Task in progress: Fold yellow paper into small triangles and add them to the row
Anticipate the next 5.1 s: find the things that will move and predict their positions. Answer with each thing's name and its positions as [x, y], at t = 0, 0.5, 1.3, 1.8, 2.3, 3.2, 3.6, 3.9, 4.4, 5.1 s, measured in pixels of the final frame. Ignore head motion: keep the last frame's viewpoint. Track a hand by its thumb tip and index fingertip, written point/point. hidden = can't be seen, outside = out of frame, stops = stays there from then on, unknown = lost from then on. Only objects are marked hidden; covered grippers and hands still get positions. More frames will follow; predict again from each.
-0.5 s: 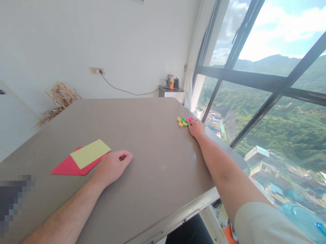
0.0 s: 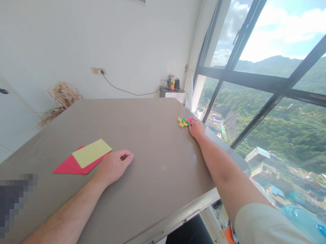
right hand: [191, 125]/[190, 126] [187, 125]/[186, 126] [173, 138]/[172, 140] [197, 126]/[197, 125] [197, 125]/[196, 127] [200, 126]/[198, 126] [196, 125]/[194, 125] [195, 125]/[193, 126] [196, 126]/[195, 128] [192, 126]/[191, 128]

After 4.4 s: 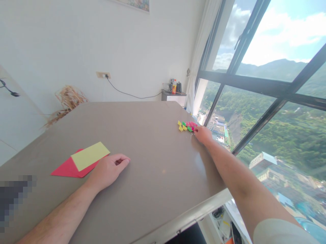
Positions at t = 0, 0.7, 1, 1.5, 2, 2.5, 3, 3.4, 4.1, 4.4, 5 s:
right hand: [196, 130]/[194, 133] [192, 131]/[190, 132] [191, 131]/[190, 131] [190, 131]/[188, 131] [192, 131]/[190, 133] [187, 130]/[186, 129] [188, 132]/[187, 132] [186, 132]/[186, 131] [184, 133]/[184, 135] [185, 134]/[184, 134] [195, 131]/[195, 132]

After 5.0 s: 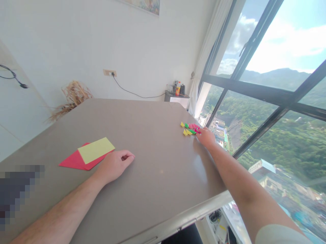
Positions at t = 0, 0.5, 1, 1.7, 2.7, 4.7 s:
magenta folded paper piece: [198, 131] [196, 131] hidden hidden hidden [191, 137]
green folded paper piece: [193, 131] [193, 131] [192, 131] [192, 132] hidden [187, 136]
yellow folded paper piece: [189, 132] [189, 132] [189, 132] [189, 132] [189, 132] [183, 137]
left hand: [134, 157]/[133, 161] [134, 157]/[133, 161] [134, 157]/[134, 161] [134, 157]/[133, 161] [135, 157]/[134, 161] [137, 173]/[135, 178]
right hand: [198, 133]/[197, 134] [197, 133]/[196, 134] [195, 133]/[193, 133] [195, 134]/[193, 132] [191, 133]/[190, 135] [108, 155]/[107, 156]

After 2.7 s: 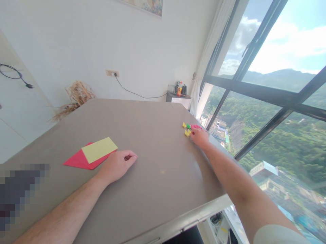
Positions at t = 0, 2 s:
yellow folded paper piece: [191, 133] [185, 137]
left hand: [137, 157]/[136, 161] [140, 173]/[137, 178]
right hand: [193, 133]/[192, 135] [111, 155]/[110, 155]

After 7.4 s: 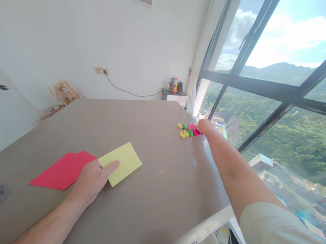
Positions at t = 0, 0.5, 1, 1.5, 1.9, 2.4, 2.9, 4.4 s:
yellow paper sheet: [120, 163] [120, 163] [121, 164] [120, 164] [120, 165] [121, 164] [120, 161] [118, 156]
left hand: [120, 161]/[120, 162] [121, 161]/[121, 162] [120, 163]/[120, 163] [120, 162]/[120, 163] [120, 162]/[120, 163] [121, 161]/[120, 164] [120, 160]/[120, 156] [113, 162]/[115, 154]

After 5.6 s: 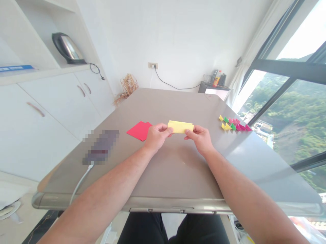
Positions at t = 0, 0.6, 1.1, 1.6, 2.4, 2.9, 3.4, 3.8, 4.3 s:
yellow paper sheet: [180, 127] [181, 129] [181, 130] [181, 130] [181, 129] [181, 132] [182, 149] [179, 145] [179, 142]
left hand: [174, 128]/[172, 131] [175, 128]/[173, 129] [174, 127]/[173, 129] [174, 127]/[173, 129] [174, 127]/[173, 130] [174, 129]/[172, 132] [181, 139]/[176, 142] [180, 133]/[176, 137] [178, 130]/[175, 134]
right hand: [185, 130]/[185, 131] [185, 131]/[186, 133] [185, 130]/[186, 133] [185, 130]/[186, 133] [184, 130]/[187, 133] [186, 128]/[186, 127] [179, 139]/[182, 141] [179, 134]/[181, 136] [183, 131]/[185, 133]

